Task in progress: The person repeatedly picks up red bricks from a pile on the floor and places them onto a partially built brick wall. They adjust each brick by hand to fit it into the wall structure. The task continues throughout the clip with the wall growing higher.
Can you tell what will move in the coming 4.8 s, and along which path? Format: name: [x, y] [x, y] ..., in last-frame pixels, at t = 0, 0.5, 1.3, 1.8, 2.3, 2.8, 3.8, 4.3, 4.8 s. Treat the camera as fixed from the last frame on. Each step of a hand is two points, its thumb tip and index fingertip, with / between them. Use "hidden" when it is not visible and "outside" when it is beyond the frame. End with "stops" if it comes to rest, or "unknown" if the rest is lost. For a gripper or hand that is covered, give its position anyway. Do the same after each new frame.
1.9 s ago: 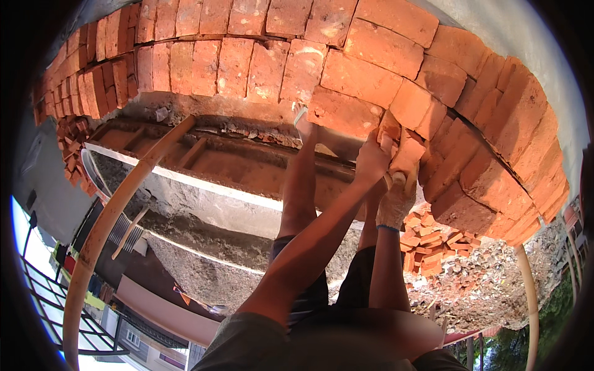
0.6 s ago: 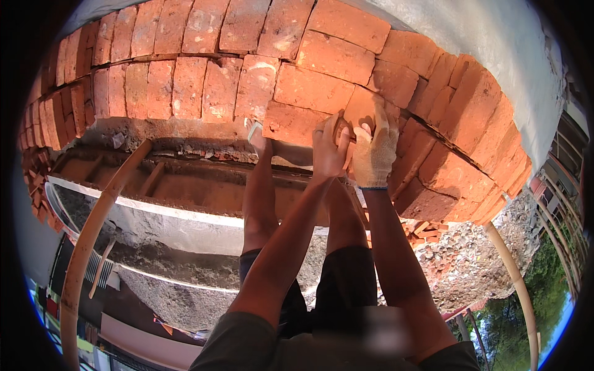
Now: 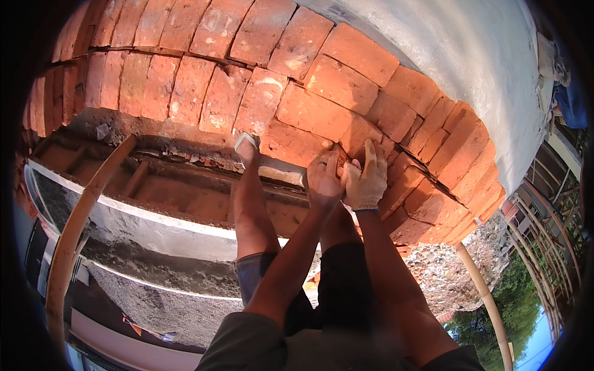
red brick: [340, 160] [340, 160] [338, 155] [333, 162] [335, 161] [336, 162] [333, 163] [340, 174] [325, 163]
red brick: [357, 167] [358, 173] [359, 171] hidden hidden hidden [353, 178] [375, 190] hidden
left hand: [346, 165]/[336, 150] [347, 169]/[342, 161] [351, 163]/[346, 162] [310, 178]/[325, 177] [328, 168]/[339, 159] [331, 167]/[342, 162] [341, 168]/[326, 162] [340, 165]/[336, 152] [347, 157]/[337, 138]
right hand: [350, 161]/[372, 142] [352, 165]/[375, 143] [357, 160]/[376, 143] [338, 163]/[364, 140] [339, 162]/[360, 136] [347, 153]/[369, 129] [368, 158]/[382, 143] [386, 182]/[408, 166] [353, 175]/[365, 161]

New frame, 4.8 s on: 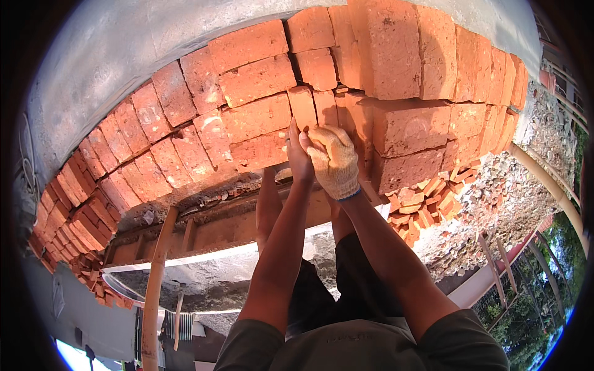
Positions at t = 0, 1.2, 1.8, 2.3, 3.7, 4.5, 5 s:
red brick: [308, 144] [304, 162] [309, 153] [327, 148] hidden hidden hidden
red brick: hidden [328, 160] [331, 154] [351, 151] [314, 150] hidden hidden
left hand: [307, 132]/[294, 119] [301, 136]/[282, 123] [305, 125]/[289, 114] [246, 153]/[245, 155] [312, 130]/[288, 115] [310, 111]/[282, 99] [227, 236]/[215, 232]
right hand: [305, 151]/[313, 129] [342, 139]/[327, 127] [323, 138]/[314, 125] [288, 148]/[277, 150] [338, 155]/[322, 147] [365, 195]/[359, 188] [339, 270]/[335, 272]

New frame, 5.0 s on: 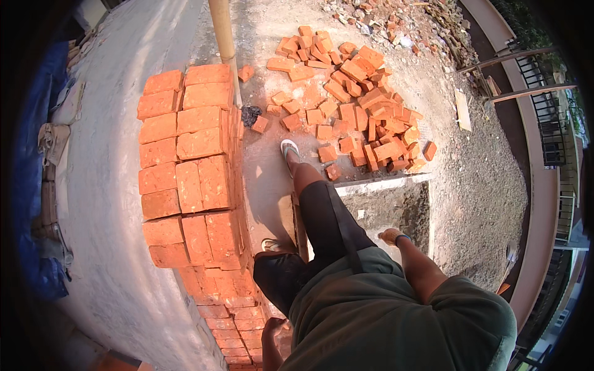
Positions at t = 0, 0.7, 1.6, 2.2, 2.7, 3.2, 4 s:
red brick: hidden [304, 35] [308, 42] [278, 45] [337, 83] [382, 167] [238, 307]
red brick: hidden [327, 42] [324, 54] [349, 145] [317, 211] [217, 274] [190, 269]
left hand: [285, 321]/[283, 324] [294, 149]/[293, 153] [301, 56]/[306, 44] [279, 35]/[271, 45] [343, 72]/[334, 73] [388, 163]/[382, 156] [250, 291]/[243, 304]
right hand: [379, 236]/[385, 237] [361, 113]/[362, 118] [316, 57]/[331, 67] [340, 140]/[349, 164] [325, 203]/[307, 210] [219, 278]/[212, 264] [203, 276]/[187, 260]

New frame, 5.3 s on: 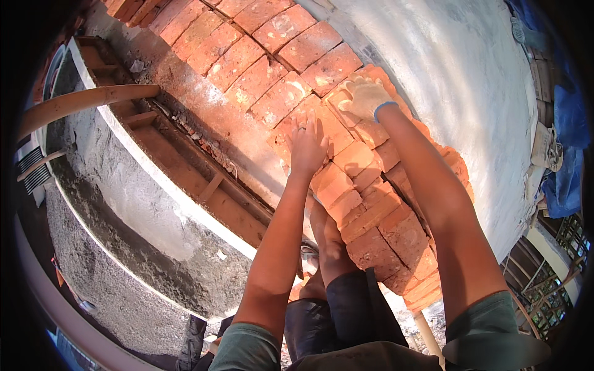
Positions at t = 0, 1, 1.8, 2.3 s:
left hand: [326, 140]/[309, 114] [406, 284]/[408, 277] [379, 319]/[379, 311] [310, 317]/[309, 312]
right hand: [342, 104]/[345, 84] [251, 264]/[244, 247] [269, 341]/[261, 337] [266, 321]/[263, 324]

